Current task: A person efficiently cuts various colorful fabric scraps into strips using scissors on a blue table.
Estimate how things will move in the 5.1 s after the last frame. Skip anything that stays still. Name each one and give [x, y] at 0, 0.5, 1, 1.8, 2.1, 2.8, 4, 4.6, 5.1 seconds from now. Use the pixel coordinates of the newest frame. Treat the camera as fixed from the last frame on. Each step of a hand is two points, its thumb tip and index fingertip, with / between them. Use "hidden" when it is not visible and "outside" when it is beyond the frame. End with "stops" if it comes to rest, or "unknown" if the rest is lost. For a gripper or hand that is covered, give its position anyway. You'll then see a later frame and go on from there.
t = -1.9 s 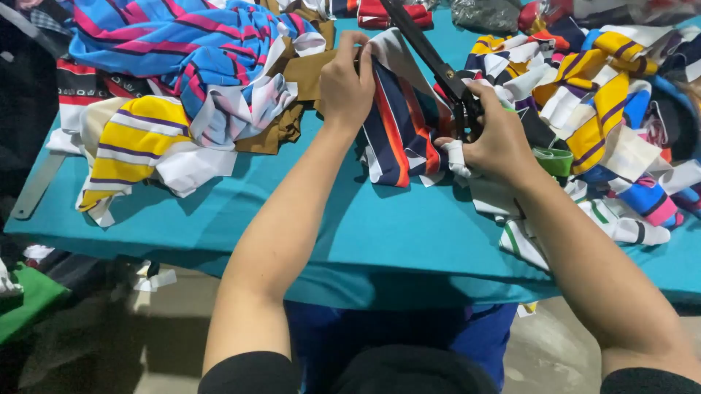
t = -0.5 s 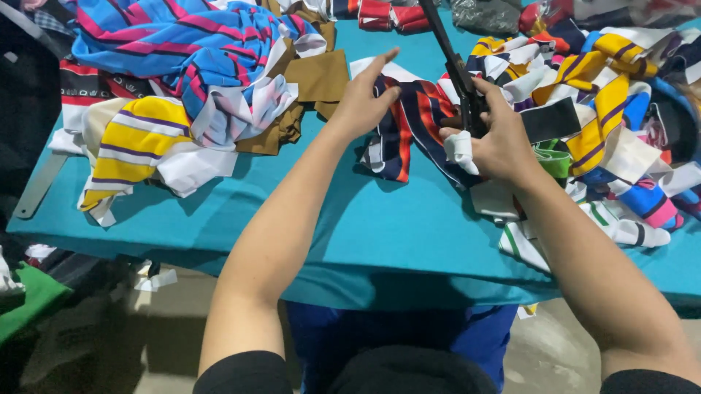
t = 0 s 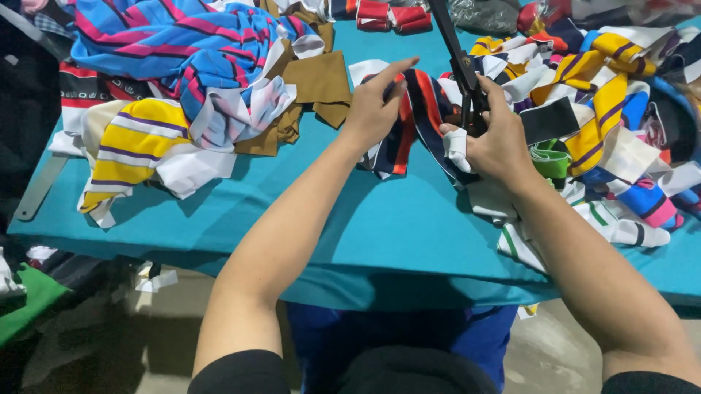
large black scissors: [464, 72] [465, 73] [469, 82] [447, 98] [440, 107] [433, 129] [403, 114] stops
navy and orange striped fabric: [414, 115] [413, 113] [407, 118] [403, 110] [395, 113] [382, 93] [382, 106] stops
left hand: [400, 85]/[415, 59] [393, 75]/[412, 72] [384, 84]/[401, 61] [369, 62]/[383, 61] [366, 67]/[381, 58] [356, 59]/[348, 31] [361, 79]/[361, 33] [359, 59]/[356, 41] [368, 71]/[356, 32]
right hand: [441, 131]/[474, 75] [441, 131]/[481, 69] [452, 142]/[459, 108] [484, 141]/[443, 131] [475, 145]/[473, 183] [520, 148]/[469, 150] [447, 149]/[419, 135] [448, 149]/[419, 133] [440, 154]/[416, 131]

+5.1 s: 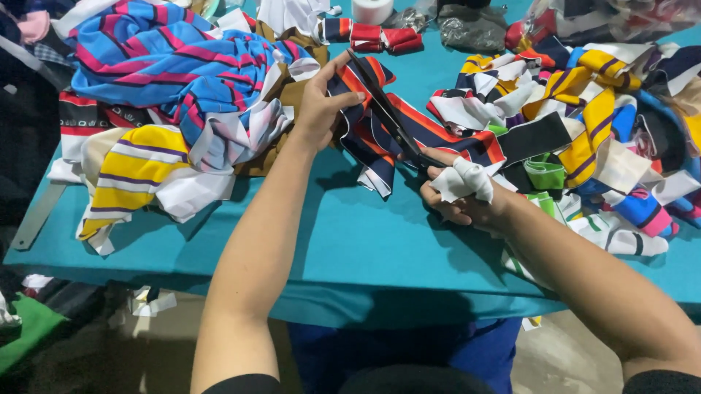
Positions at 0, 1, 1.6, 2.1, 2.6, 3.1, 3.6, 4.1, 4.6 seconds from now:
large black scissors: [398, 129] [394, 131] [398, 130] [397, 129] [398, 130] [423, 121] [417, 92] [558, 68] [600, 75]
left hand: [363, 91]/[350, 54] [369, 99]/[351, 56] [372, 102]/[353, 54] [377, 107]/[354, 55] [379, 112]/[354, 56] [326, 74]/[333, 55] [369, 90]/[374, 64] [366, 91]/[342, 87] [391, 184]/[388, 188]
right hand: [436, 169]/[412, 147] [419, 176]/[403, 155] [432, 170]/[429, 194] [424, 173]/[396, 159] [412, 174]/[401, 157] [461, 179]/[434, 146] [418, 157]/[440, 107] [506, 98]/[565, 56] [532, 84]/[616, 58]

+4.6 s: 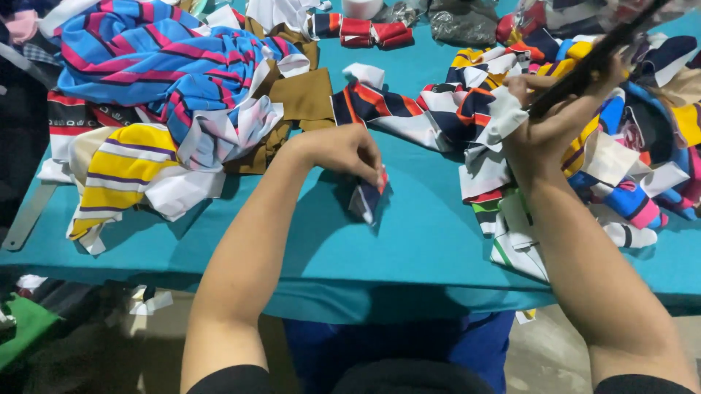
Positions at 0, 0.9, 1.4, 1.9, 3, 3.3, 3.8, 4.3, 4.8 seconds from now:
large black scissors: [586, 68] [478, 77] [454, 86] [442, 84] [460, 79] [493, 75] [509, 75] [512, 67] [422, 81]
navy and orange striped fabric: [372, 120] [364, 136] [372, 138] [367, 139] [370, 146] [378, 142] [373, 138] [378, 137] [372, 138]
left hand: [381, 181]/[378, 185] [358, 88]/[345, 83] [355, 99]/[359, 60] [350, 87]/[360, 65] [367, 132]/[378, 72] [370, 86]/[362, 85] [331, 65]/[321, 91] [353, 112]/[346, 114] [346, 76]/[345, 93]
right hand: [519, 78]/[601, 51] [444, 123]/[478, 70] [425, 139]/[450, 83] [417, 135]/[447, 82] [433, 132]/[459, 76] [452, 116]/[492, 67] [459, 105]/[508, 64] [451, 121]/[505, 66] [410, 153]/[437, 90]

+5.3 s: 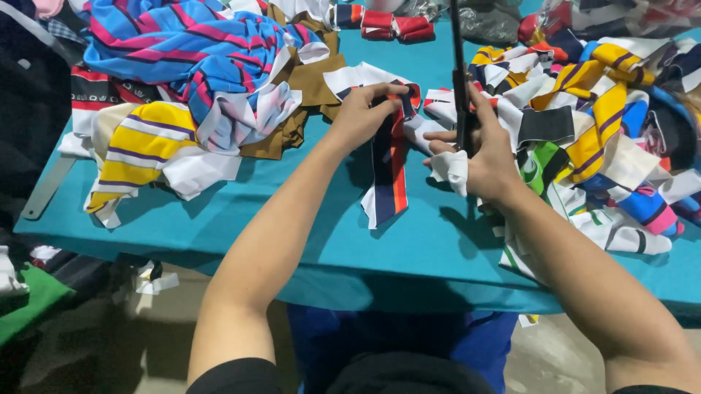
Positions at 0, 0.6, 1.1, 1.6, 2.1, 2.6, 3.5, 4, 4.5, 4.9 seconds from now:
large black scissors: [460, 79] [429, 84] [423, 121] [416, 124] [383, 117] [379, 113] [381, 114] [382, 112] [398, 123] [441, 64]
navy and orange striped fabric: [392, 131] [387, 126] [379, 120] [371, 117] [369, 118] [366, 114] [369, 115] [370, 113] [365, 109] [352, 110]
left hand: [396, 106]/[411, 91] [378, 101]/[399, 87] [348, 65]/[348, 42] [347, 69]/[339, 35] [350, 73]/[336, 34] [352, 76]/[337, 36] [359, 84]/[343, 33] [363, 90]/[345, 33] [311, 46]/[327, 42] [330, 73]/[340, 42]
right hand: [430, 149]/[465, 82] [416, 154]/[435, 98] [478, 152]/[443, 133] [492, 150]/[430, 143] [407, 141]/[407, 179] [398, 150]/[379, 146] [391, 162]/[381, 148] [391, 163]/[382, 150] [417, 173]/[411, 133] [437, 135]/[456, 59]

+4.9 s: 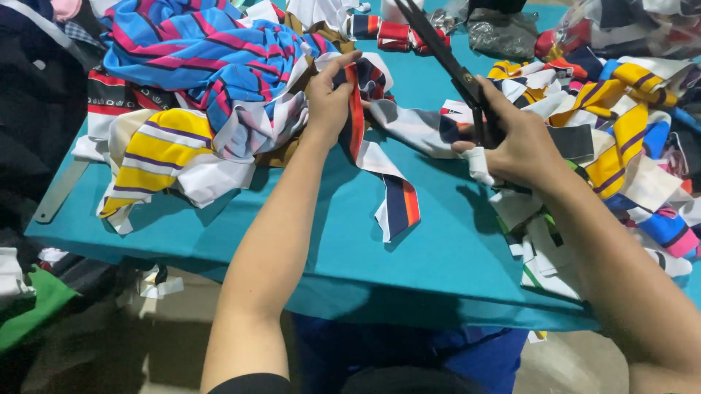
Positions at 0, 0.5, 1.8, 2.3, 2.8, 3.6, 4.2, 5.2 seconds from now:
large black scissors: [462, 79] [443, 107] [530, 66] [437, 123] [427, 138] [416, 131] stops
navy and orange striped fabric: [370, 120] [382, 126] [413, 131] [390, 119] [389, 122] [391, 123] [392, 124] [393, 128]
left hand: [349, 83]/[361, 53] [355, 86]/[371, 64] [395, 111]/[417, 103] [362, 84]/[372, 55] [359, 75]/[352, 46] [383, 93]/[371, 50] [388, 95]/[372, 49] [395, 104]/[369, 52]
right hand: [456, 150]/[477, 74] [453, 171]/[453, 106] [487, 114]/[536, 70] [464, 181]/[435, 138] [510, 168]/[432, 157] [444, 176]/[459, 205] [432, 182]/[412, 169] [429, 182]/[423, 179]

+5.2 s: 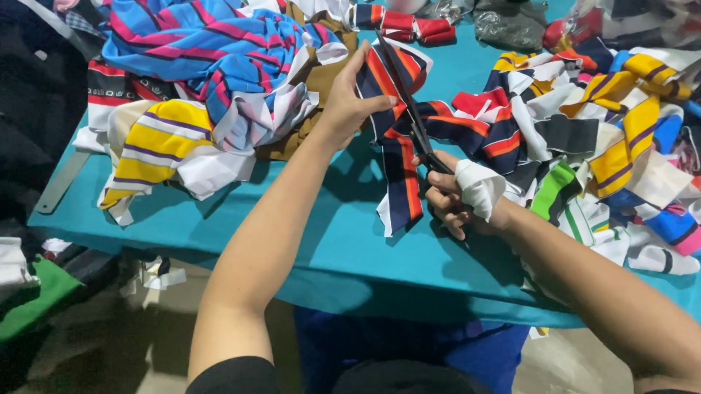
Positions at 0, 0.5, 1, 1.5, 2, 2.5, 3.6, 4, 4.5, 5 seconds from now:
large black scissors: [415, 118] [413, 119] [412, 119] [412, 122] [458, 81] [456, 79] [483, 73] [515, 65] [435, 114] [422, 137]
navy and orange striped fabric: [394, 120] [393, 121] [393, 122] [392, 120] [389, 124] [399, 131] [417, 151] [419, 140] [390, 128] [385, 124]
left hand: [396, 96]/[370, 42] [395, 97]/[372, 42] [397, 102]/[375, 43] [390, 92]/[373, 43] [351, 80]/[361, 40] [391, 107]/[408, 97] [426, 128]/[449, 123] [407, 107]/[433, 107] [359, 73]/[374, 53] [344, 64]/[353, 42]
right hand: [429, 176]/[424, 172] [426, 179]/[410, 169] [420, 183]/[407, 167] [422, 181]/[409, 166] [443, 148]/[475, 86] [449, 139]/[475, 81] [459, 135]/[482, 89] [471, 121]/[512, 76] [462, 168]/[435, 134] [462, 176]/[437, 168]

